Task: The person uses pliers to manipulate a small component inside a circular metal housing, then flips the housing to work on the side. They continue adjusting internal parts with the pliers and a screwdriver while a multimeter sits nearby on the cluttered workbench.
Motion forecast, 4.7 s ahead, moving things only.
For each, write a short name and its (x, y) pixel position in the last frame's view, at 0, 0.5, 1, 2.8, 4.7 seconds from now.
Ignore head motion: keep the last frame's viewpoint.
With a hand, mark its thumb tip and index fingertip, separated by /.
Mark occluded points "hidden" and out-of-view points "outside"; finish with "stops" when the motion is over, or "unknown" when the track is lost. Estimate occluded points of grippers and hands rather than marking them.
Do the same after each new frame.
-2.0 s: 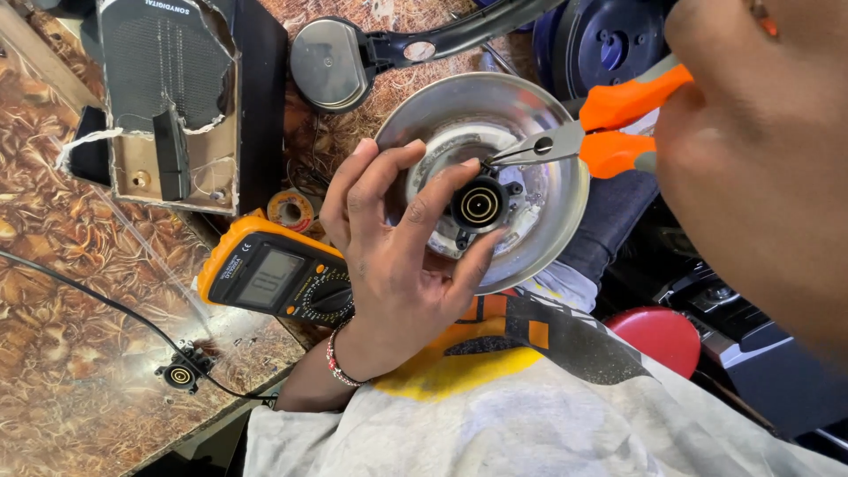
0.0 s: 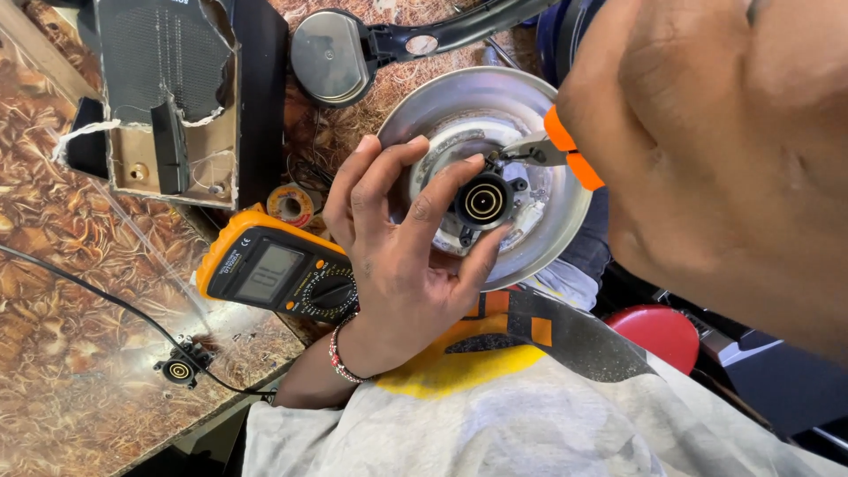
orange-handled needle-nose pliers: hidden hidden (524, 134) (643, 118) hidden

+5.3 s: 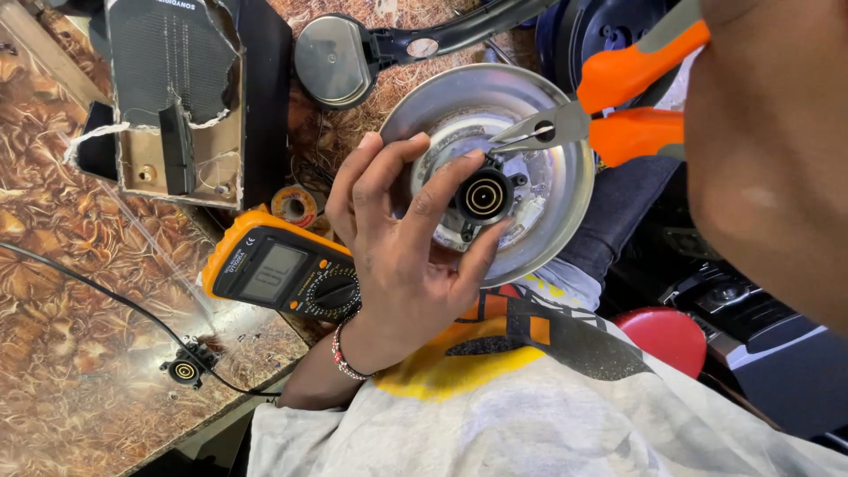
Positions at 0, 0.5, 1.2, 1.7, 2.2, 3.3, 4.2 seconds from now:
orange-handled needle-nose pliers: hidden (567, 286) (637, 229) (628, 207) (595, 179) (607, 205) (622, 222)
stainless steel kettle body: (485, 175) (480, 165) (480, 165) (495, 194) (490, 169) (474, 148) (478, 150)
left hand: (501, 218)/(471, 159) (561, 380)/(523, 271) (361, 387)/(470, 227) (454, 233)/(438, 128) (502, 282)/(453, 104) (562, 252)/(531, 102) (560, 257)/(559, 108)

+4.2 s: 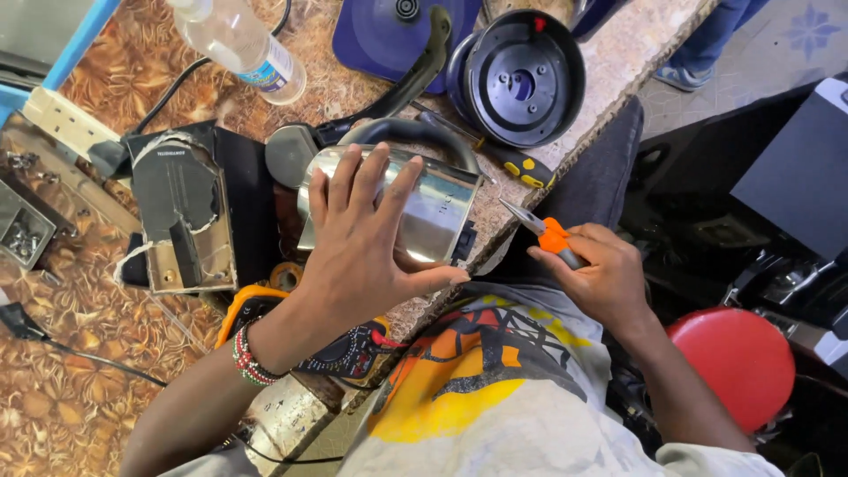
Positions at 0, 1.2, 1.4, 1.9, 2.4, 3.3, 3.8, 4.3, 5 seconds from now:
orange-handled needle-nose pliers: (549, 233) (540, 225) (542, 227) (529, 227) (529, 225) (528, 233) (544, 216) (531, 222) (526, 228)
right hand: (534, 253)/(557, 256) (522, 243)/(568, 246) (523, 246)/(565, 248) (510, 246)/(550, 247) (514, 244)/(549, 245) (525, 227)/(556, 264) (537, 238)/(566, 241) (521, 246)/(550, 241) (517, 247)/(542, 247)

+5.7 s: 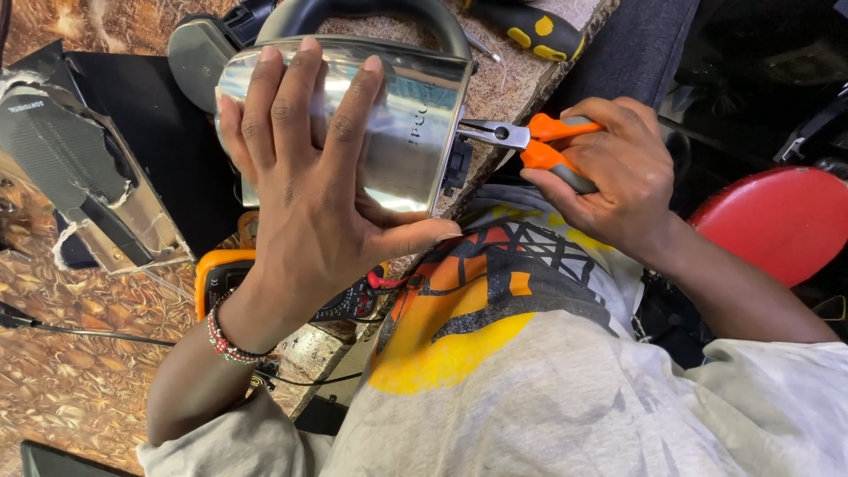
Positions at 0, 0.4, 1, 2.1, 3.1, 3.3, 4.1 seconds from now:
orange-handled needle-nose pliers: (537, 139) (537, 139) (538, 141) (559, 142) (535, 141) stops
right hand: (523, 172)/(554, 163) (524, 172)/(555, 163) (525, 174)/(566, 167) (544, 181)/(584, 163) (527, 175)/(557, 157) (531, 171)/(561, 156) (529, 173)/(566, 160)

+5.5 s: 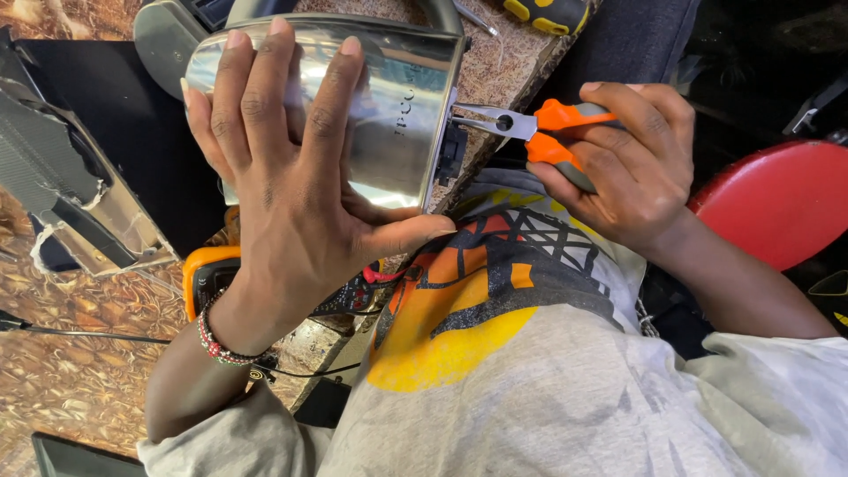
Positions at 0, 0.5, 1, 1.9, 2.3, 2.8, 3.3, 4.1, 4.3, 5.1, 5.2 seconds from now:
left hand: (452, 237)/(354, 53) (451, 238)/(354, 55) (454, 236)/(361, 56) (450, 238)/(367, 60) (457, 233)/(372, 54) stops
right hand: (532, 167)/(572, 157) (522, 165)/(561, 149) (518, 175)/(569, 166) (550, 156)/(590, 155) (540, 164)/(583, 154) (538, 160)/(573, 150) (541, 154)/(564, 145) stops

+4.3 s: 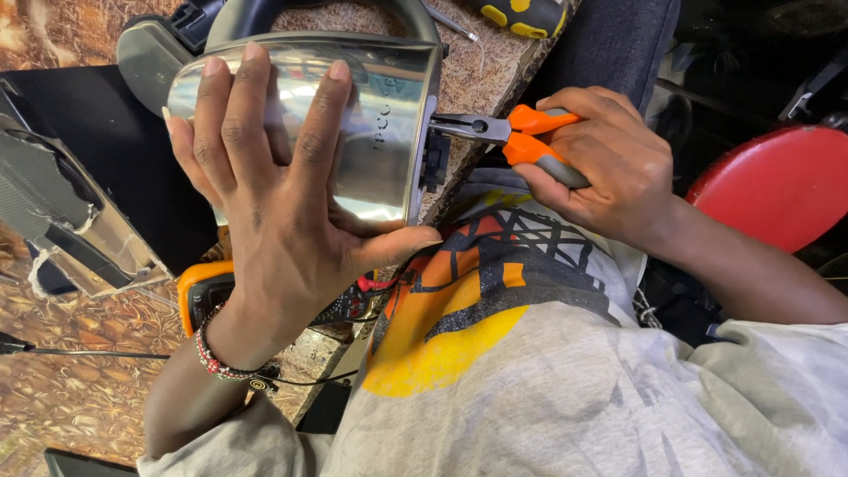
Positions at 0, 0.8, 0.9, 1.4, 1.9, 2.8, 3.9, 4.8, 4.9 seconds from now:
orange-handled needle-nose pliers: (517, 133) (518, 131) (519, 133) (519, 133) (520, 134) (542, 129) (518, 123) (514, 130) (515, 133)
right hand: (518, 165)/(546, 152) (517, 164)/(550, 156) (519, 167)/(545, 154) (514, 176)/(551, 158) (519, 156)/(564, 160) (563, 154)/(544, 172) (541, 128)/(552, 132) (522, 136)/(540, 138) (510, 140)/(538, 143)

